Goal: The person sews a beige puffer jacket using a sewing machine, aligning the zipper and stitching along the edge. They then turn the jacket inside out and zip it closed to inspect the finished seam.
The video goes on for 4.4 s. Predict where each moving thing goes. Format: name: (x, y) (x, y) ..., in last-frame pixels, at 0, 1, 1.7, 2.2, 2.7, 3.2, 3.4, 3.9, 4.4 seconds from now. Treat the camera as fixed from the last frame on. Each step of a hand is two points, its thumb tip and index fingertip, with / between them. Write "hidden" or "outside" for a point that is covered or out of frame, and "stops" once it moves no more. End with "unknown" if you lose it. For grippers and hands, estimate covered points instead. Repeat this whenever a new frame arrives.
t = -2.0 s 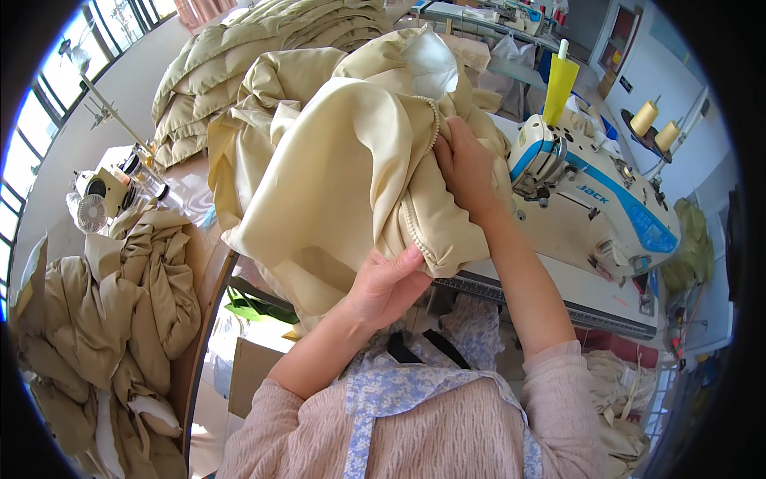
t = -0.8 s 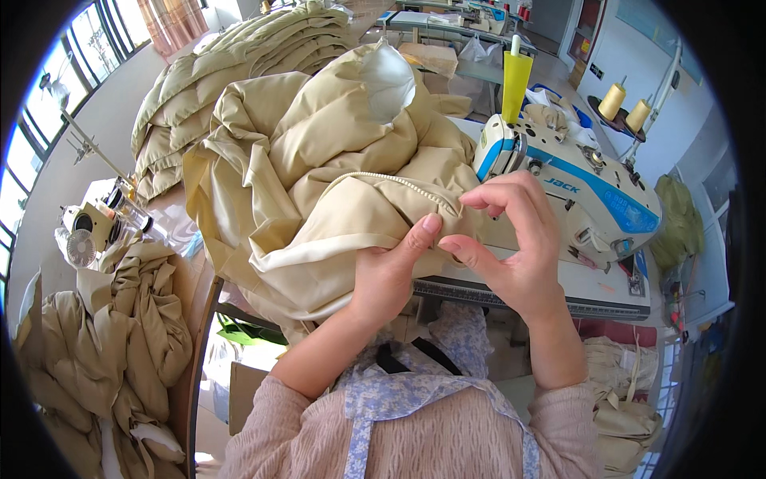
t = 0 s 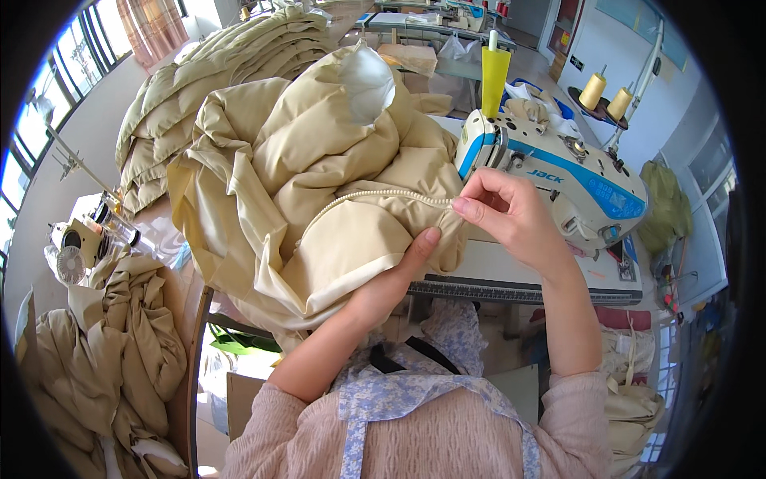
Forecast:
beige puffer jacket: (321, 186) (322, 204) (323, 132) (305, 204) (299, 211) (296, 211) (292, 209) (295, 210) (297, 214)
left hand: (430, 231)/(421, 216) (227, 123)/(213, 132) (241, 7)/(258, 6) (207, 112)/(215, 124) (260, 135)/(263, 145) (267, 119)/(266, 132) (245, 111)/(249, 118) (257, 100)/(261, 117) (236, 116)/(242, 121)
right hand: (454, 205)/(465, 211) (508, 350)/(516, 342) (440, 308)/(438, 300) (410, 319)/(404, 313) (403, 317)/(400, 307) (303, 211)/(311, 204) (366, 291)/(366, 288) (282, 192)/(290, 178) (383, 324)/(386, 313)

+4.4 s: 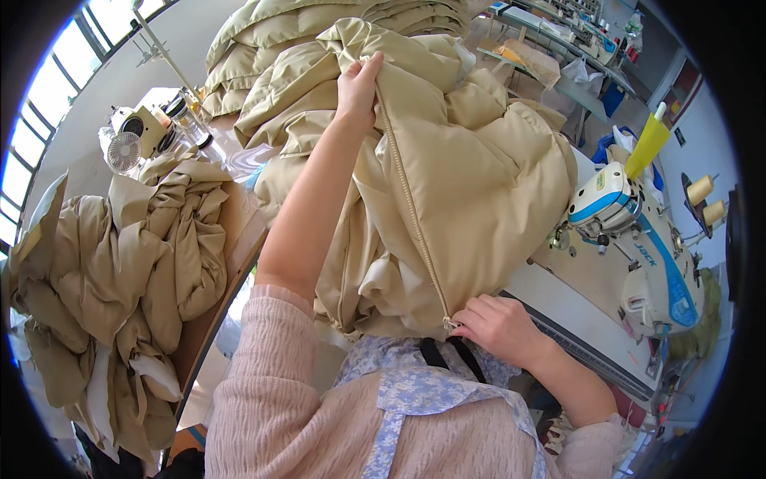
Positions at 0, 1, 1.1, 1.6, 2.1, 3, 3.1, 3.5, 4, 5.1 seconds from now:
beige puffer jacket: (416, 186) (414, 183) (415, 180) (475, 131) (434, 132) (439, 169) (441, 171) (444, 170) (440, 175) (439, 174)
left hand: (374, 55)/(376, 62) (353, 216)/(316, 190) (346, 224)/(322, 200) outside (401, 209)/(434, 183) (445, 227)/(448, 240) (449, 230)/(451, 241) (455, 227)/(457, 235) (460, 247)/(456, 255) (446, 242)/(460, 232)
right hand: (459, 330)/(465, 321) (477, 288)/(467, 278) (488, 266)/(476, 265) (583, 238)/(573, 202) (454, 228)/(455, 231) (488, 243)/(478, 243) (480, 247)/(470, 248) (482, 244)/(469, 244) (479, 241)/(471, 248) (488, 235)/(487, 229)

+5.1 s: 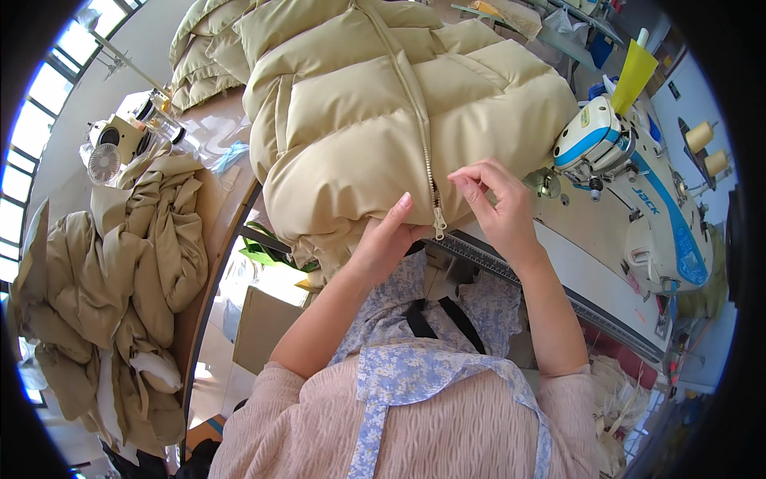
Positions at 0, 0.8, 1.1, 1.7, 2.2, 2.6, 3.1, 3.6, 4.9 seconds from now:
beige puffer jacket: (397, 126) (346, 140) (350, 73) (386, 141) (368, 169) (367, 173) (361, 175) stops
left hand: (412, 197)/(430, 185) (251, 277)/(250, 258) (210, 153)/(217, 137) (349, 236)/(354, 238) (336, 241)/(342, 253) (340, 246)/(347, 250) (338, 255)/(344, 256) (341, 261)/(346, 259) (334, 236)/(356, 250)
right hand: (457, 184)/(456, 178) (366, 53)/(377, 37) outside (363, 296)/(367, 310) (363, 248)/(356, 252) (360, 248)/(356, 248) (355, 298)/(369, 282) (348, 249)/(355, 243) (354, 252)/(355, 248)

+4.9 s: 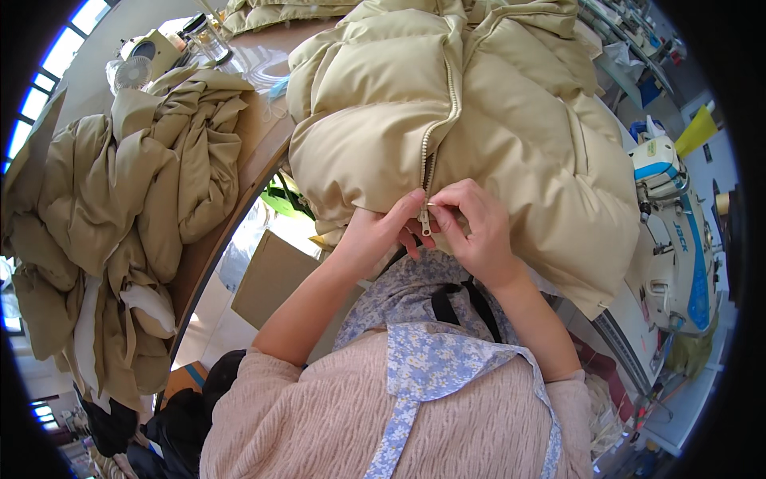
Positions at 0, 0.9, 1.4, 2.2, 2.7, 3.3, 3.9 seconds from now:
beige puffer jacket: (461, 129) (462, 131) (468, 132) (463, 147) (461, 156) (461, 147) (460, 148)
left hand: (417, 185)/(431, 207) (420, 197)/(426, 209) (422, 193)/(427, 199) (431, 215)/(426, 225) (410, 211)/(414, 216) (421, 201)/(426, 204) (415, 224)/(414, 220)
right hand: (435, 207)/(439, 203) (432, 210)/(439, 206) (435, 225)/(440, 221) (438, 248)/(443, 243) (439, 224)/(424, 229) (443, 219)/(428, 216) (442, 214)/(432, 220)

